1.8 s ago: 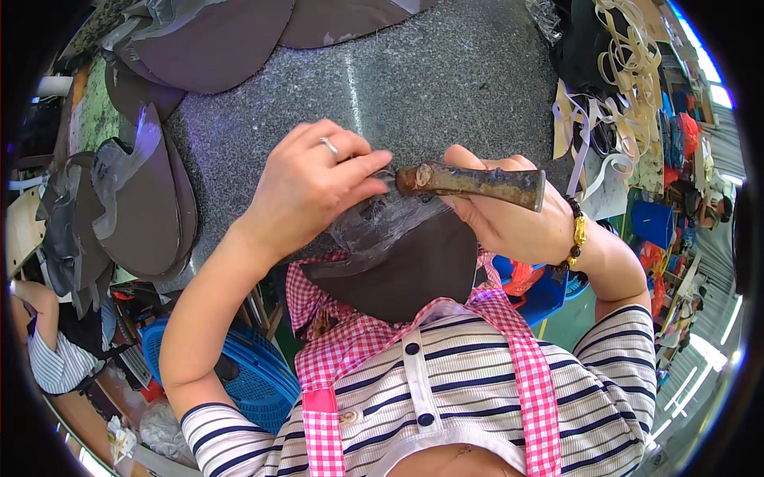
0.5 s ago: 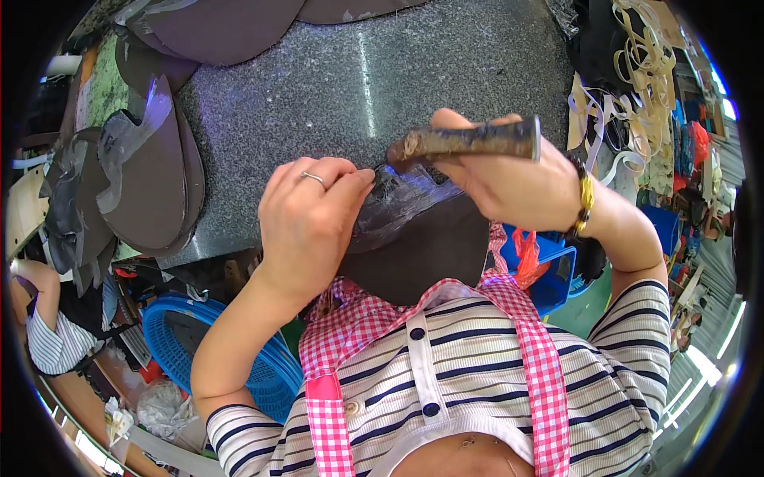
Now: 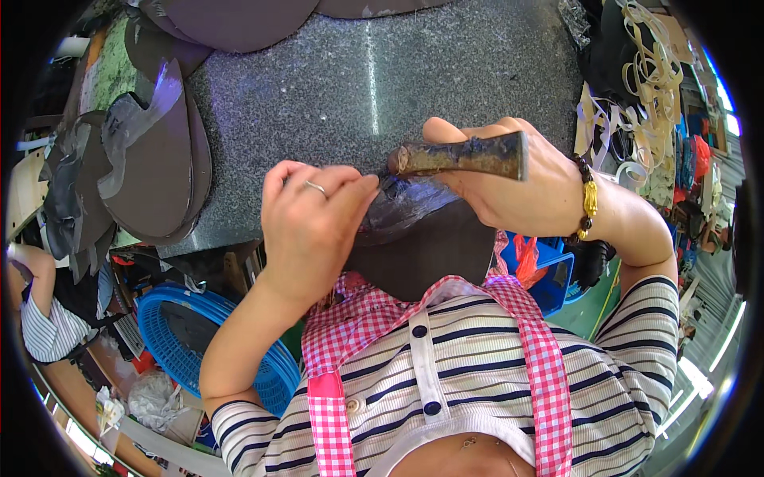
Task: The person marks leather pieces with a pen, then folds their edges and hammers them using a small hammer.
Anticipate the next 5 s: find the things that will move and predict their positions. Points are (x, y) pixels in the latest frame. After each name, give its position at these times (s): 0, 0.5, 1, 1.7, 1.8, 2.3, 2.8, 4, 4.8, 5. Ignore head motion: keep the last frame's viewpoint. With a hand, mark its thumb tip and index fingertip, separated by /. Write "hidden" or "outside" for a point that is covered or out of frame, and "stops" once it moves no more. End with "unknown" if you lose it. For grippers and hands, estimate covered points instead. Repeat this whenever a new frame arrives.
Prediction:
small hammer: (460, 157) (445, 181) (495, 98) (478, 114) (476, 127) (467, 127) (450, 123) outside (499, 145) (485, 199)
dark brown leather piece: (420, 238) (432, 243) (423, 222) (437, 220) (440, 223) (437, 224) (439, 223) (159, 162) stops
dark brown leather piece: (239, 20) (239, 20) (239, 20) (239, 20) (239, 20) (239, 20) (239, 20) (301, 18) (429, 224) (427, 232)
left hand: (364, 199)/(372, 181) (362, 211)/(368, 192) (381, 156)/(378, 154) (385, 177)/(390, 150) (386, 180)/(390, 152) (388, 176)/(383, 157) (395, 179)/(389, 166) (258, 9)/(252, 2) (375, 165)/(369, 157) (371, 173)/(366, 164)
right hand: (452, 174)/(424, 150) (444, 185)/(420, 164) (469, 138)/(454, 124) (459, 151)/(446, 129) (459, 153)/(446, 127) (464, 154)/(446, 127) (455, 149)/(423, 121) outside (476, 179)/(464, 156) (471, 213)/(464, 185)

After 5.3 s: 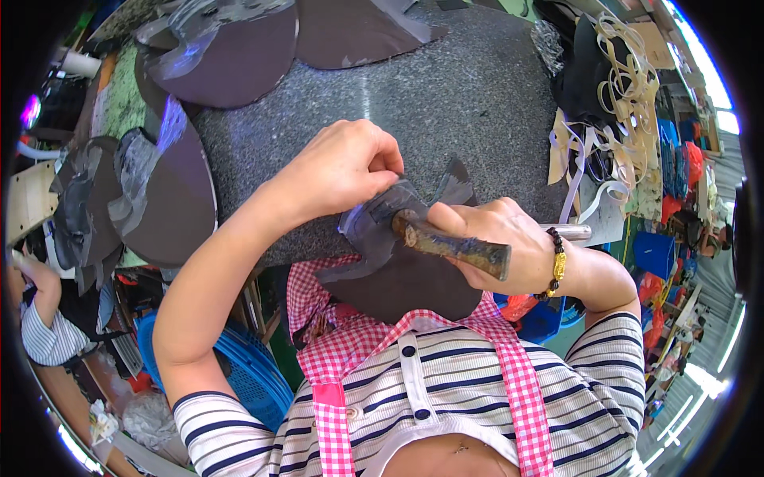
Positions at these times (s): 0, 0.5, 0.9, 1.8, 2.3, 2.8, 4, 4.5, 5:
small hammer: (451, 244) (481, 171) (469, 168) (452, 153) (430, 153) (427, 173) (470, 140) (442, 135) (440, 119)
dark brown leather piece: (400, 256) (414, 252) (413, 250) (419, 252) (421, 255) (424, 260) (406, 240) stops
left hand: (389, 179)/(387, 168) (366, 191)/(388, 177) (372, 196)/(380, 177) (366, 209)/(374, 190) (359, 226)/(368, 200) (352, 229)/(363, 212) (372, 174)/(373, 161) (368, 182)/(377, 166) (371, 184)/(371, 169)
right hand: (452, 259)/(437, 221) (458, 196)/(446, 183) (448, 194)/(451, 180) (435, 178)/(418, 155) (419, 178)/(403, 164) (415, 187)/(400, 176) (459, 167)/(456, 156) (435, 170)/(421, 155) (428, 153)/(412, 135)

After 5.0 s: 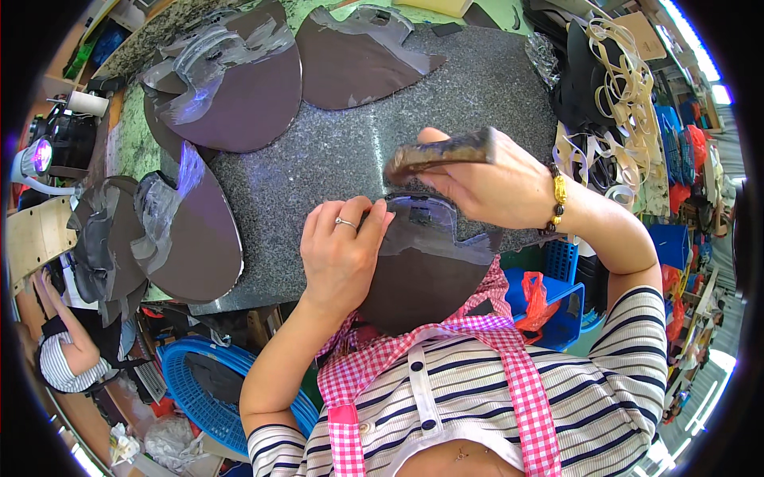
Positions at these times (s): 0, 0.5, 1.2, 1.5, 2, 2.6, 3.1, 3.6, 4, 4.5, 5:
small hammer: (442, 153) (415, 183) (560, 153) (521, 87) (482, 97) (495, 104) (498, 106) (523, 204) (474, 218) (464, 255) (468, 270)
dark brown leather piece: (424, 265) (423, 263) (209, 205) stops
dark brown leather piece: (362, 60) (362, 60) (411, 134) (441, 184) (440, 189) (451, 191) (447, 192) (426, 261) (409, 269) (412, 277) (412, 277)
left hand: (383, 218)/(382, 204) (381, 218)/(377, 208) (441, 198)/(436, 187) (431, 134)/(422, 110) (428, 138)/(413, 127) (438, 147)/(432, 135) (435, 157)/(435, 138) (406, 218)/(385, 204) (390, 203)/(376, 208) (395, 217)/(386, 218) (397, 211)/(398, 202)
right hand: (433, 186)/(417, 170) (421, 200)/(411, 180) (538, 169)/(525, 147) (495, 121)/(492, 96) (448, 119)/(455, 94) (460, 126)/(475, 105) (463, 128)/(479, 102) (505, 228)/(489, 207) (456, 240)/(454, 226) (460, 267)/(450, 243) (463, 281)/(453, 249)

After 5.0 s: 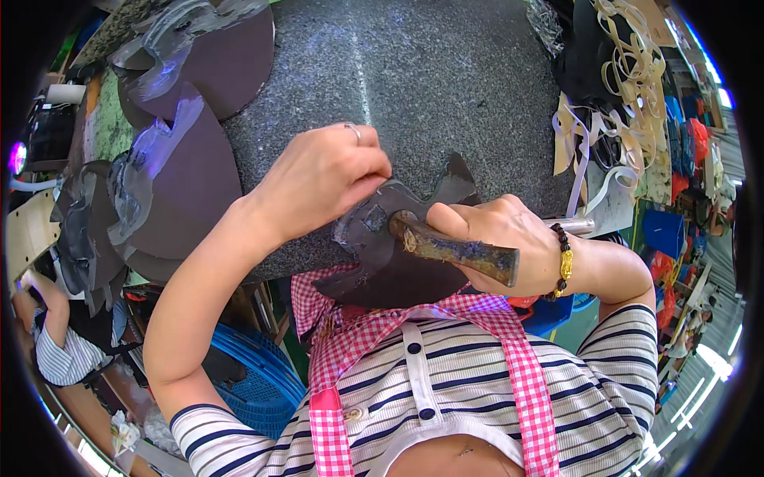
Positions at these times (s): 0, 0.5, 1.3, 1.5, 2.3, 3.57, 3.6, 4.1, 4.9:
small hammer: (455, 248) (460, 175) (454, 179) (452, 178) (443, 161) (425, 146) (439, 131) (460, 154) (433, 154)
dark brown leather piece: (394, 253) (402, 252) (409, 253) (408, 251) (411, 252) (417, 244) (416, 243) (416, 236) (422, 238)
left hand: (376, 181)/(378, 171) (361, 188)/(375, 179) (366, 205)/(374, 186) (358, 206)/(362, 186) (349, 232)/(359, 205) (347, 208)/(343, 203) (350, 197)/(347, 191) (365, 189)/(363, 174) (362, 198)/(360, 180)
right hand: (450, 259)/(438, 224) (443, 193)/(431, 179) (439, 195)/(432, 175) (436, 197)/(428, 179) (423, 185)/(409, 175) (411, 183)/(391, 164) (419, 173)/(398, 153) (444, 171)/(434, 153) (426, 177)/(422, 162)

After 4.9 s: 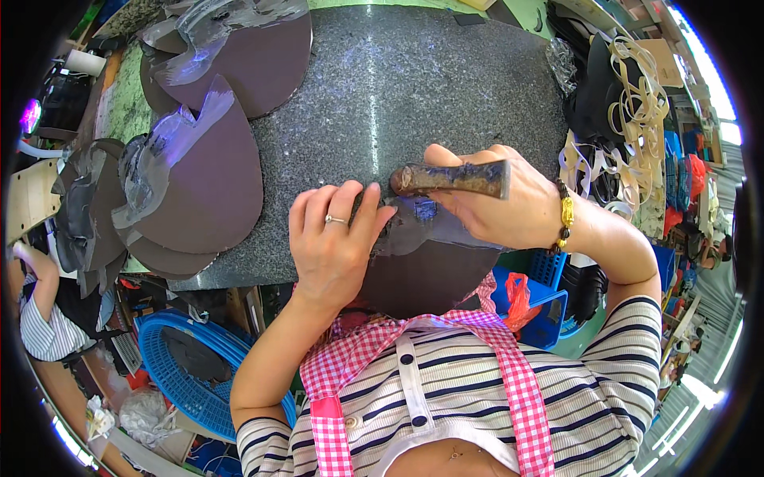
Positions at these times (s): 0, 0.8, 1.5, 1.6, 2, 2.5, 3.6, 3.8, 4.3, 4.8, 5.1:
small hammer: (451, 179) (441, 192) (334, 33) (313, 29) (333, 20) (557, 114) (514, 209) (493, 222) (472, 258) (464, 273) (464, 274)
dark brown leather piece: (427, 256) (431, 261) (161, 199) (144, 208) stops
dark brown leather piece: (248, 55) (248, 55) (248, 55) (248, 55) (278, 62) (486, 125) (412, 260) (402, 263) (398, 274) (394, 274) (389, 274)
stack of brown leather pieces: (173, 33) (173, 33) (173, 33) (173, 33) (212, 12) (437, 11) (433, 85) stops
left hand: (379, 213)/(379, 196) (388, 216)/(387, 207) (260, 194)/(232, 162) (226, 183)/(191, 155) (206, 58)/(168, 86) (439, 29)/(408, 2) (383, 211)/(372, 199) (379, 211)/(366, 199) (382, 213)/(368, 202) (405, 206)/(411, 196) (400, 203)/(402, 193)
right hand: (443, 199)/(440, 185) (442, 206)/(428, 185) outside outside outside (528, 60)/(532, 48) (492, 221)/(488, 197) (470, 249)/(463, 230) (462, 273)/(460, 242) (454, 287)/(452, 250) (453, 290)/(450, 249)

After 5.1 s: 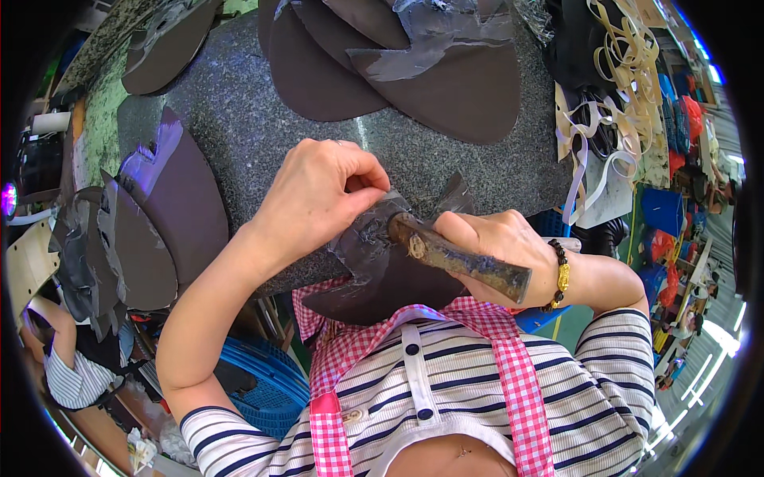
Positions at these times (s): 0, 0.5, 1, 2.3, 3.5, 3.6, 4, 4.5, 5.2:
small hammer: (460, 256) (457, 260) (470, 202) (449, 201) (428, 177) (418, 216) (407, 184) (437, 163) (418, 146)
dark brown leather piece: (380, 268) (380, 269) (396, 265) (401, 269) (408, 262) (402, 272) (407, 262) (397, 246) (405, 247)
left hand: (379, 193)/(381, 181) (383, 193)/(383, 184) (370, 205)/(378, 195) (366, 224)/(374, 200) (352, 236)/(353, 220) (347, 241)/(347, 224) (348, 246)/(346, 232) (352, 183)/(347, 173) (352, 202)/(352, 185)
right hand: (451, 274)/(440, 232) (446, 276)/(441, 236) (453, 221)/(449, 200) (447, 212)/(429, 185) (421, 214)/(382, 193) (426, 222)/(387, 198) (414, 217)/(385, 199) (434, 185)/(423, 171) (408, 175)/(393, 159)

